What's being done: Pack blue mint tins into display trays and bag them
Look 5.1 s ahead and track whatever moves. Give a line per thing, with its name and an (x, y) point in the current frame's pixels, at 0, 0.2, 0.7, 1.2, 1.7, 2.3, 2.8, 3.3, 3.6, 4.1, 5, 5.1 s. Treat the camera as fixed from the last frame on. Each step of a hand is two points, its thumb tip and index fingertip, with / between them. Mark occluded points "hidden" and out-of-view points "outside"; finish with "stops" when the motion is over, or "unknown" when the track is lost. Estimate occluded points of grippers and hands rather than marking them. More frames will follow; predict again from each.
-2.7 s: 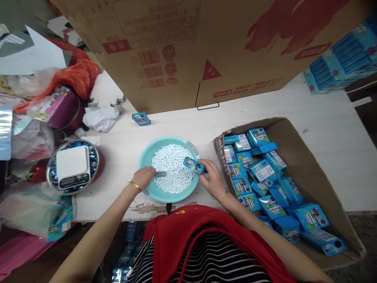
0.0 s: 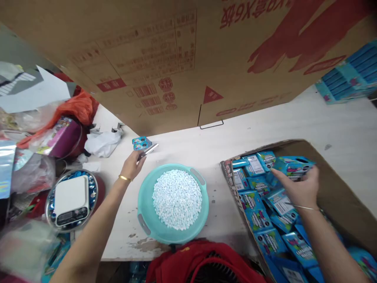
narrow metal scoop: (150, 150) (159, 195) (185, 198) (184, 221) (181, 217) (190, 202) (184, 220) (166, 200) (182, 195) (184, 211) (164, 200) (175, 200)
blue mint tin: (295, 167) (243, 196) (225, 211) (198, 211) (193, 210) (212, 205) (192, 212) (199, 209) (211, 205) (208, 208) (205, 208) (210, 207)
left hand: (146, 160)/(145, 155) (153, 198)/(155, 197) (182, 202)/(186, 197) (172, 227)/(176, 221) (165, 225)/(170, 218) (184, 209)/(185, 203) (171, 228)/(173, 221) (157, 207)/(158, 203) (176, 200)/(180, 196) (174, 221)/(176, 213) (157, 204)/(160, 203) (170, 203)/(173, 201)
right hand: (273, 170)/(292, 162) (251, 191)/(246, 187) (226, 219)/(229, 204) (207, 220)/(199, 209) (203, 217)/(194, 207) (219, 214)/(217, 203) (203, 218)/(193, 208) (209, 216)/(201, 205) (221, 214)/(214, 202) (216, 214)/(210, 203) (213, 214)/(206, 202) (218, 213)/(212, 201)

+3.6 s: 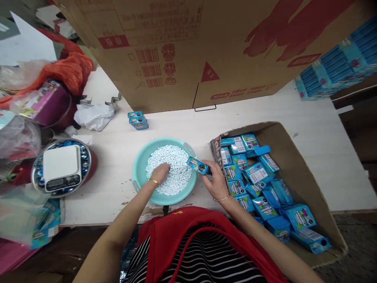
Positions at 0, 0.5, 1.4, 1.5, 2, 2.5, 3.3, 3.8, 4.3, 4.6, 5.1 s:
narrow metal scoop: (172, 167) (174, 171) (156, 169) (165, 171) (173, 175) (179, 174) (151, 127) (135, 123) (155, 181) (170, 177) (177, 170)
blue mint tin: (198, 166) (195, 167) (192, 167) (196, 166) (197, 166) (180, 171) (153, 129) (139, 124) (139, 129) stops
blue mint tin: (259, 151) (259, 151) (259, 151) (259, 151) (259, 151) (259, 151) (259, 151) (261, 153) (212, 170) (216, 181) (206, 179)
left hand: (166, 171)/(169, 169) (166, 178)/(167, 173) (149, 171)/(151, 171) (161, 173)/(164, 172) (165, 180)/(167, 175) (162, 180)/(165, 184) (146, 135)/(143, 130) (138, 128)/(132, 123) (149, 183)/(151, 184) (170, 178)/(171, 177) (171, 177)/(171, 174)
right hand: (205, 174)/(201, 163) (201, 174)/(197, 164) (199, 174)/(194, 164) (203, 174)/(199, 163) (202, 174)/(199, 164) (188, 178)/(182, 169) (262, 139)/(284, 141) (263, 155)/(281, 151) (216, 180)/(212, 163) (220, 183)/(211, 172) (206, 184)/(204, 163)

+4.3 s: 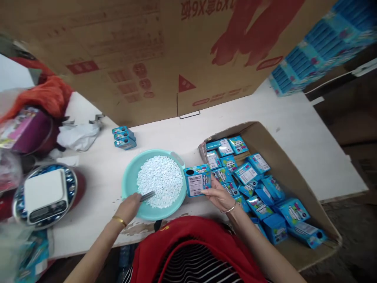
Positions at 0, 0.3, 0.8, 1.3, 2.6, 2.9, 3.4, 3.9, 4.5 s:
narrow metal scoop: (147, 197) (162, 190) (167, 182) (159, 193) (162, 183) (157, 188) (147, 175) (167, 179) (157, 191)
blue mint tin: (198, 180) (204, 191) (193, 190) (173, 191) (184, 185) (171, 187) (171, 187) (184, 185) (171, 189)
left hand: (141, 200)/(143, 200) (162, 191)/(164, 189) (162, 191)/(162, 187) (150, 201)/(151, 196) (154, 189)/(156, 183) (147, 197)/(150, 192) (138, 183)/(141, 181) (164, 186)/(168, 181) (146, 200)/(150, 193)
right hand: (202, 190)/(198, 173) (207, 193)/(199, 182) (193, 196)/(190, 173) (178, 197)/(172, 180) (182, 193)/(186, 175) (174, 194)/(170, 177) (176, 194)/(173, 176) (182, 193)/(188, 173) (174, 195)/(171, 178)

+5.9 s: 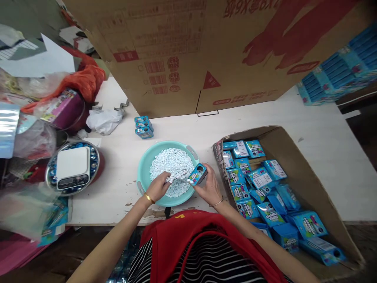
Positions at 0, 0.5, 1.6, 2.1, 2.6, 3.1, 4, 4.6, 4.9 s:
narrow metal scoop: (177, 175) (173, 175) (152, 129) (152, 134) (165, 158) (179, 178) (174, 168) (178, 173) (180, 171)
blue mint tin: (197, 175) (179, 176) (151, 132) (147, 133) (145, 136) stops
blue mint tin: (230, 145) (230, 145) (230, 140) (226, 143) (239, 168) (212, 184) (186, 171) (200, 165) (202, 166)
left hand: (170, 182)/(172, 177) (162, 179)/(169, 172) (148, 135)/(144, 131) (150, 138)/(147, 133) (160, 164)/(163, 161) (174, 183)/(177, 178) (163, 172)/(166, 172) (176, 180)/(178, 177) (171, 178)/(173, 173)
right hand: (194, 182)/(202, 164) (181, 184)/(180, 166) (230, 138)/(234, 133) (227, 138)/(230, 140) (242, 165)/(248, 158) (214, 185)/(215, 177) (192, 177)/(187, 167) (199, 171)/(202, 163) (204, 172)/(204, 164)

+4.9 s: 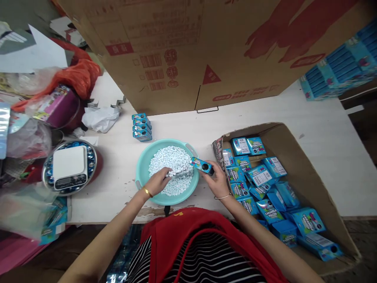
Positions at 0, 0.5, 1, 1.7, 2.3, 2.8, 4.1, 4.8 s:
narrow metal scoop: (179, 171) (178, 172) (157, 165) (174, 170) (180, 172) (169, 164) (176, 166) (129, 139)
blue mint tin: (201, 165) (181, 171) (191, 166) (198, 164) (180, 171) (201, 161) (179, 172) (135, 142)
left hand: (170, 177)/(172, 172) (164, 177)/(170, 176) (149, 167)/(152, 168) (167, 176)/(170, 171) (166, 177)/(169, 177) (164, 169)/(168, 168) (168, 178)/(170, 168) (130, 147)/(127, 143)
right hand: (203, 171)/(204, 164) (190, 178)/(182, 169) (198, 173)/(193, 163) (203, 171)/(201, 162) (189, 176)/(181, 167) (204, 168)/(204, 160) (185, 177)/(182, 167) (232, 140)/(243, 138)

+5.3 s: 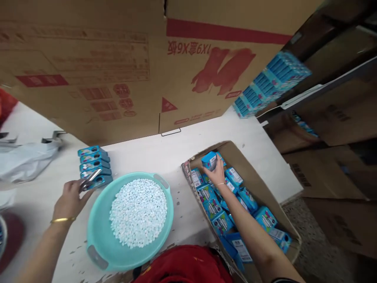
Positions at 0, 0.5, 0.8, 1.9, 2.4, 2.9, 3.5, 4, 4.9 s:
narrow metal scoop: (91, 178) (122, 242) (120, 217) hidden hidden (139, 208) (156, 211) (159, 221) (158, 198)
blue mint tin: (210, 161) (195, 197) (189, 248) hidden hidden (185, 205) (185, 201) (164, 212) (182, 193)
turquoise basin of white mints: (130, 221) (130, 221) (130, 221) (130, 221) (139, 213) (147, 206) stops
left hand: (93, 188)/(86, 181) (108, 260)/(119, 249) (114, 231)/(119, 226) unknown
right hand: (202, 167)/(216, 154) (210, 188)/(189, 189) (195, 230)/(179, 223) (229, 157)/(224, 136) unknown

